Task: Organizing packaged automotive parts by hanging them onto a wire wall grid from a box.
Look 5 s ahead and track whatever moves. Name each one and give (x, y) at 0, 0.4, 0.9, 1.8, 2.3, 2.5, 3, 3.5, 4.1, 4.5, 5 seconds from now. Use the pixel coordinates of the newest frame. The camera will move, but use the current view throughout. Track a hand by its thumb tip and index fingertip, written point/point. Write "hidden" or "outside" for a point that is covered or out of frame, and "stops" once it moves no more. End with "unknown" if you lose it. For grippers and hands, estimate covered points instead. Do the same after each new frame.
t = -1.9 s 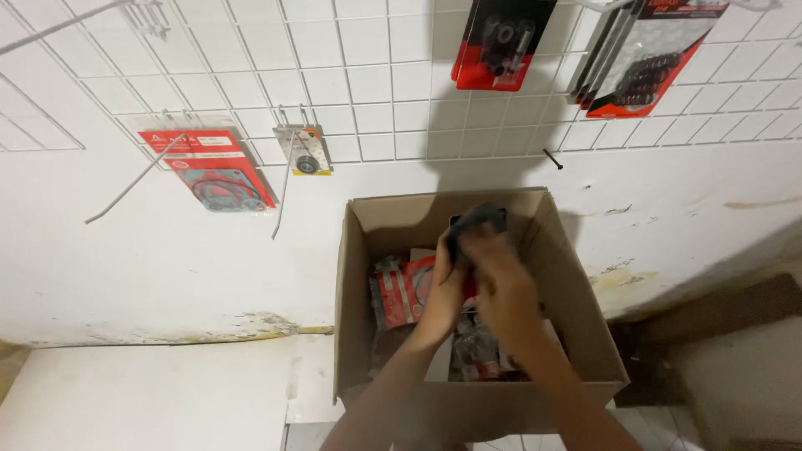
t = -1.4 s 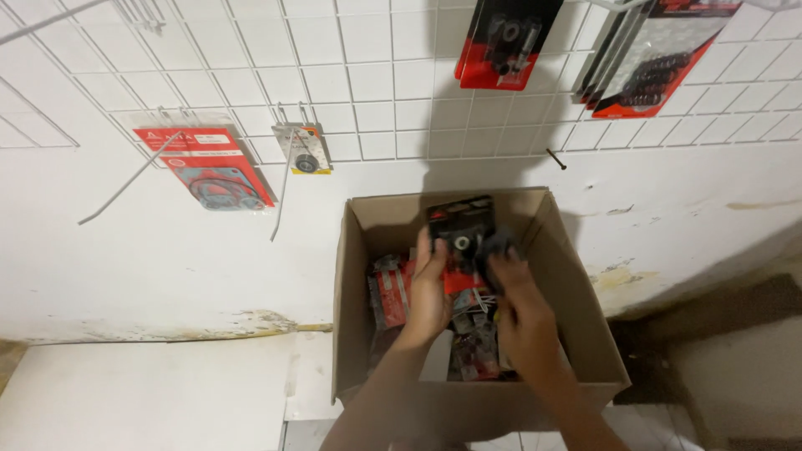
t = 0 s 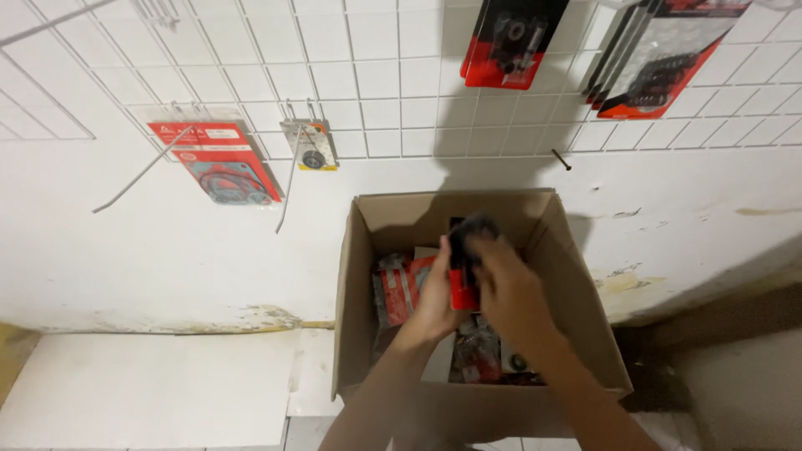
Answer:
black and red blister pack of parts: (464, 266) (461, 262) (450, 264) (453, 247) (478, 271) (465, 271) (472, 267) (460, 273) (461, 272) (469, 270) (481, 270)
grey and yellow cleaning cloth: (477, 241) (480, 248) (457, 241) (470, 292) (497, 235) (473, 246) (499, 231) (479, 243) (478, 244) (469, 239) (511, 236)
left hand: (441, 232)/(479, 237) (441, 232)/(476, 243) (433, 237)/(463, 233) (416, 230)/(464, 219) (452, 246)/(466, 247) (436, 247)/(459, 240) (444, 225)/(474, 235) (450, 229)/(472, 235) (449, 224)/(465, 226) (473, 252)/(488, 243) (460, 246)/(490, 238)
right hand: (482, 268)/(471, 240) (489, 272)/(477, 244) (472, 284)/(447, 247) (485, 342)/(456, 307) (501, 252)/(495, 230) (462, 276)/(453, 247) (497, 253)/(488, 228) (462, 268)/(452, 239) (459, 269)/(453, 237) (459, 269)/(453, 236) (506, 261)/(500, 232)

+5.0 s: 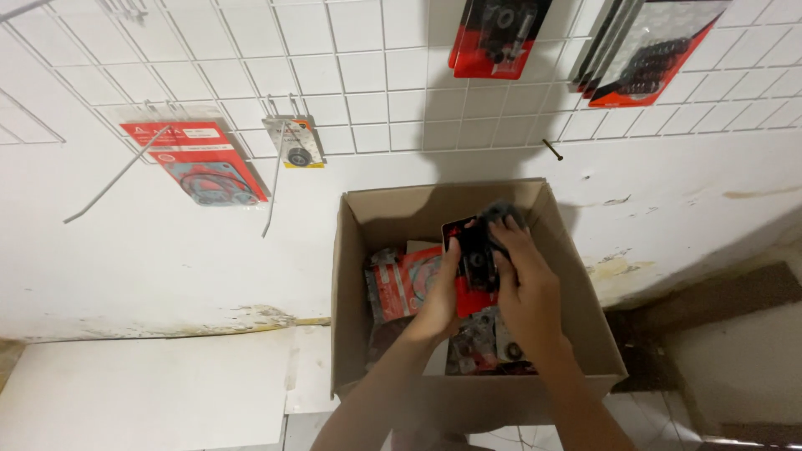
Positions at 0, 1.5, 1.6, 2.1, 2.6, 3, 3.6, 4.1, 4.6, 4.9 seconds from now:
black and red blister pack of parts: (474, 266) (446, 241) (446, 242) (472, 251) (453, 246) (458, 243) (455, 263) (449, 257) (424, 248) (418, 254)
grey and yellow cleaning cloth: (503, 231) (459, 284) (467, 278) (503, 275) (436, 262) (439, 261) (468, 207) (469, 223) (477, 271) (543, 246)
left hand: (452, 243)/(482, 233) (412, 227)/(444, 205) (408, 222)/(465, 224) (445, 237)/(430, 212) (420, 233)/(457, 216) (438, 260)/(429, 219) (431, 229)/(459, 238) (423, 209)/(459, 230) (402, 216)/(440, 224) (391, 222)/(408, 222)
right hand: (499, 256)/(492, 227) (457, 323)/(439, 300) (474, 318)/(454, 296) (484, 288)/(513, 249) (434, 310)/(425, 267) (430, 309)/(422, 269) (456, 243)/(454, 200) (459, 248)/(457, 206) (501, 237)/(505, 228) (588, 215)/(591, 203)

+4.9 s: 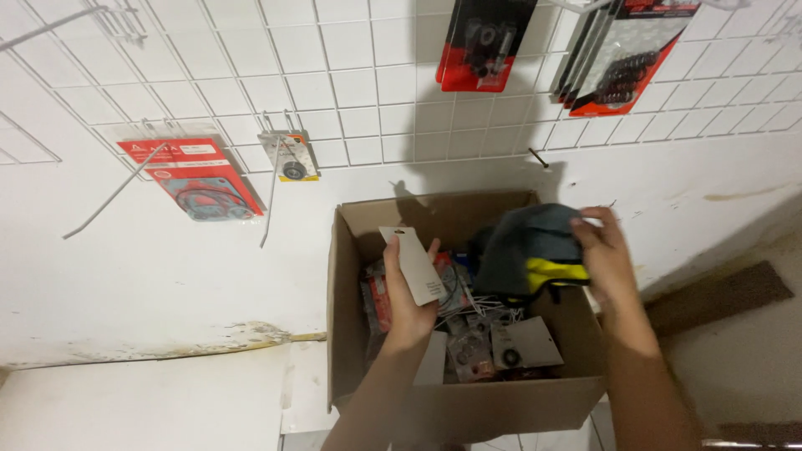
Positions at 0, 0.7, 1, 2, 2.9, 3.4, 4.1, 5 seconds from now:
black and red blister pack of parts: (412, 264) (434, 272) (433, 271) (607, 145) (668, 52) (571, 41) outside outside
grey and yellow cleaning cloth: (533, 254) (543, 264) (555, 280) (565, 286) stops
left hand: (385, 234)/(402, 234) (421, 242)/(422, 230) (419, 247)/(431, 222) (513, 145)/(499, 121) (520, 67)/(520, 60) (483, 57)/(483, 49) (468, 12)/(460, 5) (468, 8)/(458, 4)
right hand: (575, 223)/(577, 212) (569, 240)/(569, 228) (580, 239)/(605, 218) (599, 141)/(593, 106) (623, 91)/(625, 59) (570, 73)/(582, 49) (534, 31)/(543, 21) (525, 37)/(535, 18)

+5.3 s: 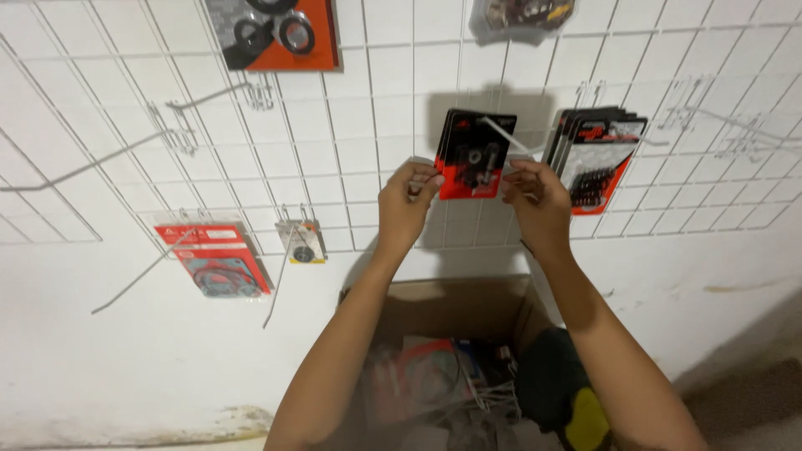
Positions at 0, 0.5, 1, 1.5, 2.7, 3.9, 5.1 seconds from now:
black and red blister pack of parts: (475, 158) (447, 223) stops
grey and yellow cleaning cloth: (561, 388) (561, 388) (527, 379) (468, 345) (480, 365) (444, 380) (461, 395)
clear and red blister pack of small parts: (476, 430) (476, 430) (476, 430) (468, 434) outside (343, 417) (377, 401)
left hand: (441, 178)/(435, 174) (445, 308)/(443, 306) (444, 415)/(439, 407) outside/(468, 435) (428, 375)/(453, 364) (412, 360)/(424, 364) (413, 365)/(436, 364)
right hand: (504, 184)/(512, 165) (535, 371)/(521, 310) (524, 351)/(522, 324) (479, 347)/(480, 314) (456, 377)/(454, 343) (442, 414)/(440, 372) (447, 406)/(441, 368)

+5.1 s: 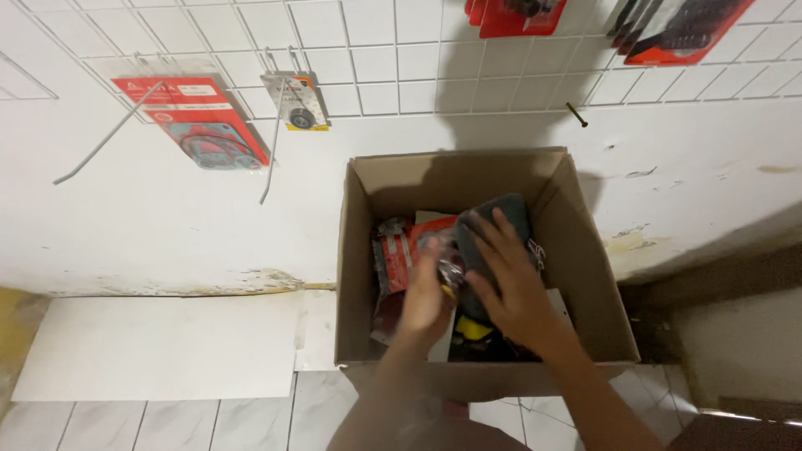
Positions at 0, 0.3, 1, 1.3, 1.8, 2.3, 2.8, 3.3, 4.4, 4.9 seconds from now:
grey and yellow cleaning cloth: (493, 261) (489, 286) (481, 283) (474, 287) (465, 264) (466, 274) (494, 272) (477, 265) (481, 253) (485, 235)
clear and red blister pack of small parts: (449, 266) (449, 265) (456, 240) (441, 235) (457, 241) (463, 240) (468, 255) (467, 245) (455, 230) (460, 246)
left hand: (433, 229)/(458, 229) (429, 233)/(460, 239) (418, 266)/(440, 236) (400, 263)/(425, 232) (432, 269)/(459, 249) (438, 264)/(465, 254) (455, 271)/(476, 241) (469, 265)/(464, 237) (429, 240)/(454, 203) (449, 238)/(466, 232)
right hand: (470, 271)/(466, 232) (492, 264)/(479, 225) (471, 321)/(459, 280) (476, 316)/(466, 267) (461, 295)/(458, 243) (471, 272)/(473, 230) (498, 245)/(489, 217) (475, 254)/(481, 211) (491, 241)/(488, 216) (474, 248)/(475, 227)

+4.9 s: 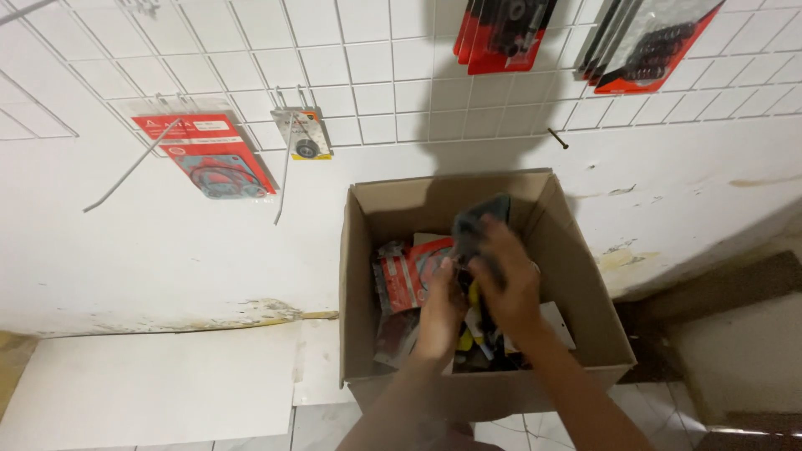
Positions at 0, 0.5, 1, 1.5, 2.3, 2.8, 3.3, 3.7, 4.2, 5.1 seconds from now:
grey and yellow cleaning cloth: (482, 251) (489, 244) (508, 277) (533, 265) (495, 285) (517, 276) (484, 269) (487, 261) (505, 264) (512, 260)
clear and red blister pack of small parts: (460, 263) (461, 262) (467, 245) (485, 262) (469, 231) (471, 229) (472, 230) (480, 231) (487, 250) (494, 250)
left hand: (449, 255)/(465, 250) (448, 265)/(471, 273) (425, 249)/(457, 231) (456, 244)/(472, 240) (438, 243)/(461, 227) (452, 238)/(458, 210) (470, 247)/(459, 223) (475, 250)/(469, 221) (481, 265)/(477, 239) (483, 270)/(484, 241)
right hand: (473, 263)/(474, 244) (472, 258)/(479, 235) (520, 236)/(513, 221) (519, 227)/(522, 220) (498, 292)/(497, 263) (533, 262)/(524, 235) (495, 246)/(497, 222) (503, 238)/(505, 213) (505, 240)/(509, 208) (509, 236)/(514, 201)

